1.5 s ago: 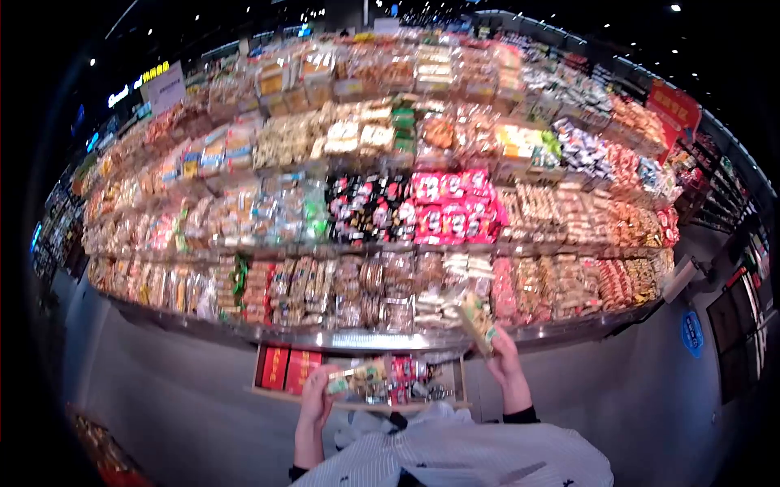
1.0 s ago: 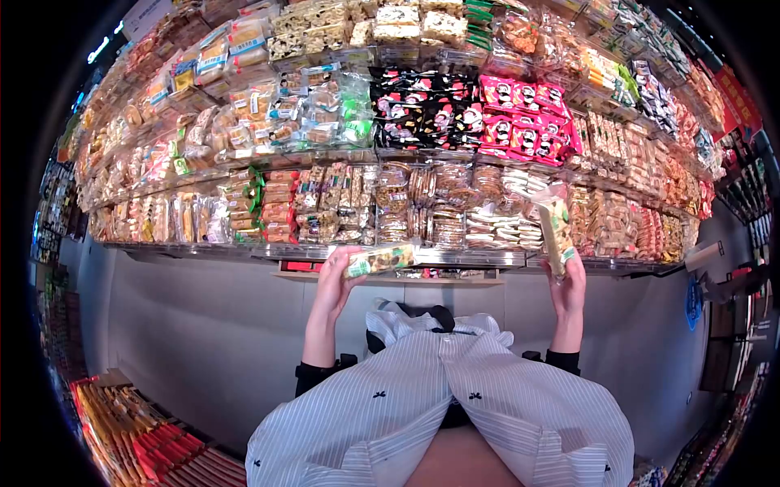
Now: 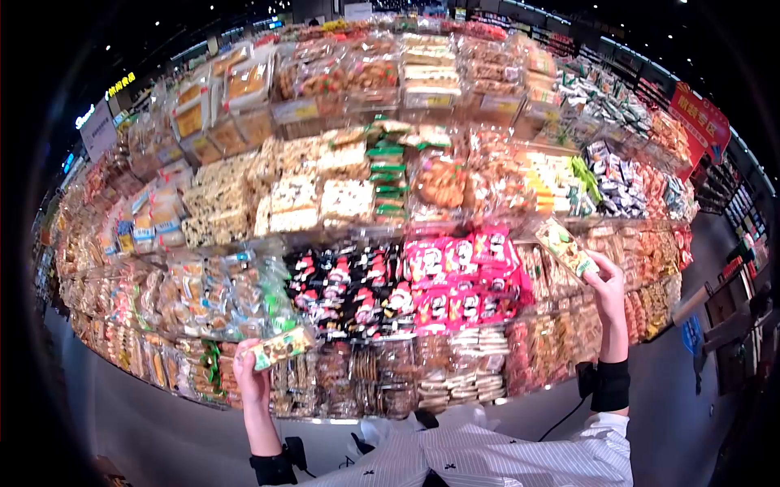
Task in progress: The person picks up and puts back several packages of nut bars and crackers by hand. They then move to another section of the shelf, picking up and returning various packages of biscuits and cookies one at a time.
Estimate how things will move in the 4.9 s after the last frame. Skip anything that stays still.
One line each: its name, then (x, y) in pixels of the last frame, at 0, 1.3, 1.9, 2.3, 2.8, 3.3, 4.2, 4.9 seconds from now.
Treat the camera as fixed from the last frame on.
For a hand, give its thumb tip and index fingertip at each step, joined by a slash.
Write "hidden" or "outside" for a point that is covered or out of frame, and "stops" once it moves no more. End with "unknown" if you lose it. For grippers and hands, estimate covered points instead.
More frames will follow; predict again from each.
pale nut bar pack with green label: (565, 247) (436, 53) (436, 59) (439, 59) (438, 62) stops
pale nut bar pack with green label: (283, 347) (349, 219) (437, 75) stops
left hand: (248, 350)/(253, 338) (322, 209)/(319, 204) (427, 75)/(425, 52) (428, 93)/(435, 68) (417, 84)/(420, 58) (426, 85)/(435, 61) (419, 71)/(404, 51) (415, 96)/(435, 72)
right hand: (584, 270)/(583, 248) (457, 58)/(456, 42) (452, 81)/(445, 57) (465, 86)/(463, 70) (464, 82)/(467, 64) (464, 73)/(465, 62) (461, 78)/(457, 64) (463, 83)/(466, 74)

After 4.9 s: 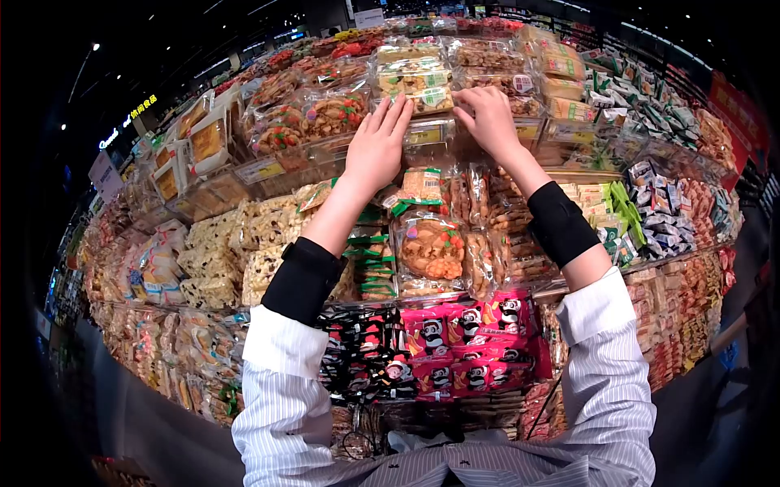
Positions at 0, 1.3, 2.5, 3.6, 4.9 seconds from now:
green-edged cracker packet: (420, 187) (412, 143) (354, 189) (392, 198) (373, 183)
green-edged cracker packet: hidden (333, 170) (315, 214) (291, 224) (346, 197)
left hand: (390, 136)/(410, 99) (318, 180)/(315, 167) (313, 209)/(322, 181) (329, 210)/(355, 212) (354, 182)/(353, 174)
right hand: (455, 107)/(458, 94) (420, 143)/(418, 132) (371, 193)/(361, 182) (398, 211)/(397, 192) (388, 200)/(374, 190)

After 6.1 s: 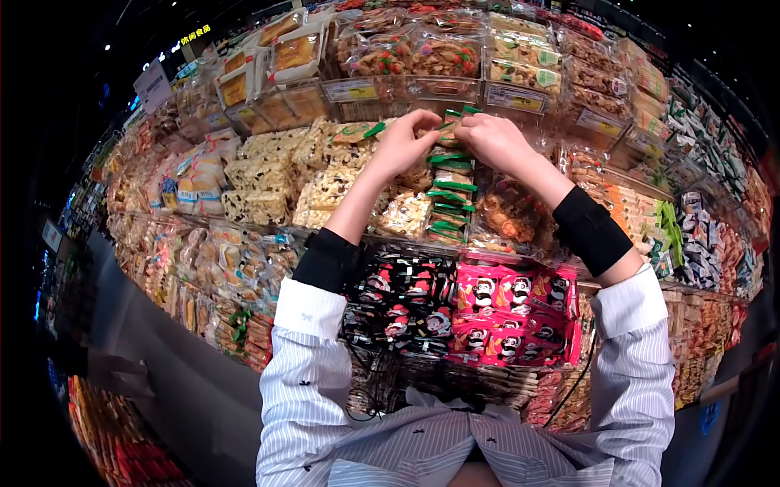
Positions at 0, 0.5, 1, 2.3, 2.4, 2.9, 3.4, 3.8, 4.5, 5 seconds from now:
green-edged cracker packet: (451, 134) (457, 131) (456, 127) (470, 164) (473, 162) (451, 167) (472, 195) (454, 191) (459, 182) (459, 182)
green-edged cracker packet: (358, 131) (358, 131) (358, 131) (358, 131) (358, 131) (358, 131) (358, 131) (358, 131) (359, 133) (444, 172)
left hand: (435, 127)/(434, 114) (458, 149)/(457, 133) (429, 122)/(423, 111) (448, 183)/(445, 156) (445, 186)/(442, 158) (433, 183)/(429, 156) (445, 173)/(450, 154) (442, 182)/(446, 160) (352, 132)/(359, 112) (433, 164)/(430, 153)
right hand: (471, 135)/(462, 131) (469, 143)/(457, 128) (478, 119)/(475, 106) (492, 158)/(508, 161) (495, 149)/(511, 152) (470, 175)/(474, 167) (496, 199)/(508, 192) (462, 209)/(466, 202) (470, 212)/(471, 199) (487, 174)/(482, 162)

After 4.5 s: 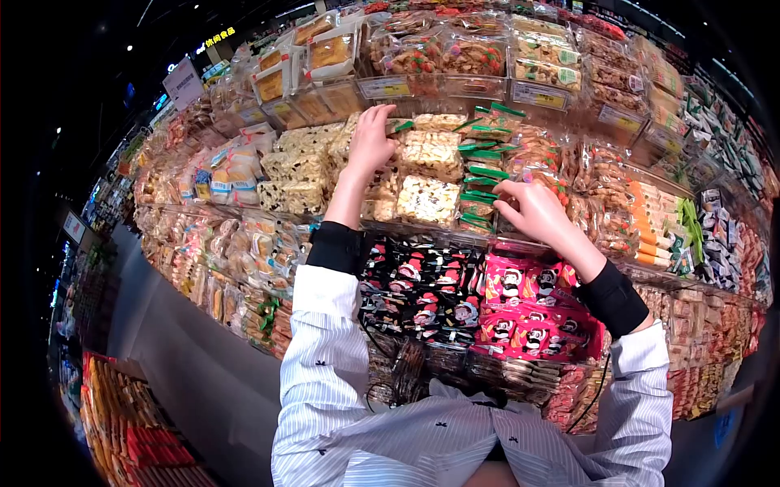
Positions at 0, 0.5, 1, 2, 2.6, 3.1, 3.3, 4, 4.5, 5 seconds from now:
green-edged cracker packet: (395, 127) (474, 160) (515, 174) (488, 191) stops
left hand: (387, 125)/(393, 107) (464, 153)/(462, 144) (482, 161)/(497, 166) (472, 164)/(472, 155) (472, 180)/(478, 167) (267, 275)/(278, 253) (183, 321)/(186, 296) (251, 431)/(257, 422) unknown
right hand: (499, 200)/(499, 189) (515, 163)/(510, 153) (539, 212)/(532, 202) (507, 193)/(507, 182) (544, 220)/(539, 203) (682, 283)/(679, 274) (655, 347)/(653, 341) (620, 429)/(618, 423) outside outside

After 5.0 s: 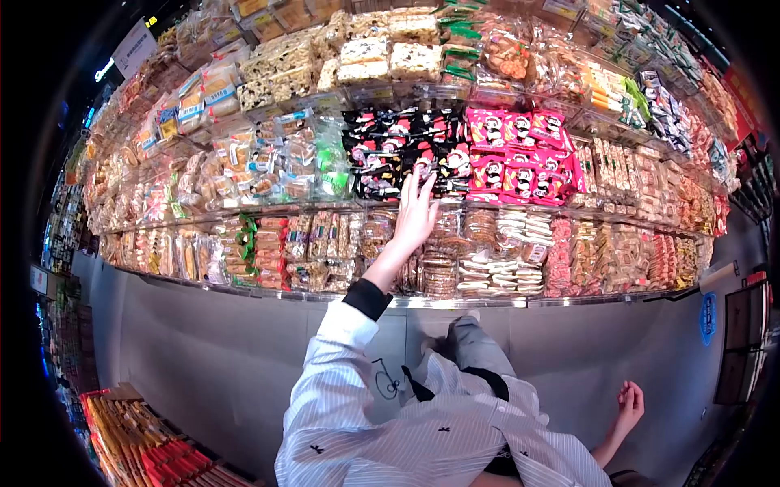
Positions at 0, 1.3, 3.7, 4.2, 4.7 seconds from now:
left hand: (432, 200)/(431, 173) (521, 241)/(526, 211) unknown
right hand: (633, 385)/(630, 380) (666, 400)/(664, 398) unknown

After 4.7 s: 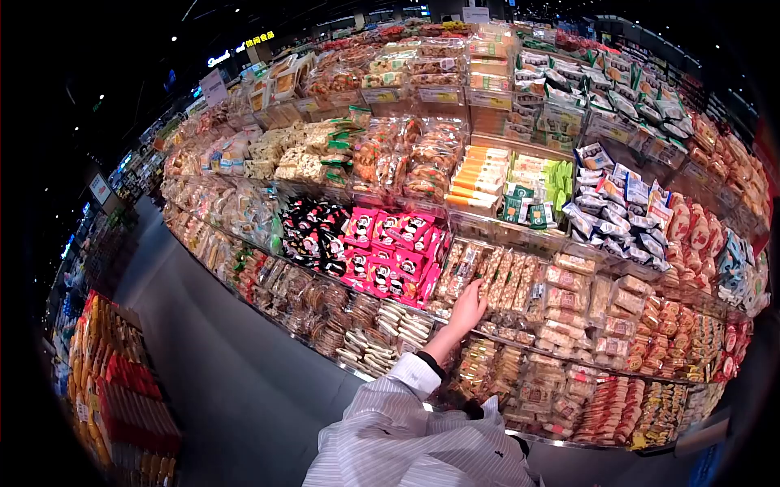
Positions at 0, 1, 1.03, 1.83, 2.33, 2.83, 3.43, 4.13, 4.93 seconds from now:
clear-wrapped brown nut bar: hidden (478, 272) (479, 272) (481, 269) (482, 267) (483, 267) (495, 264) stops

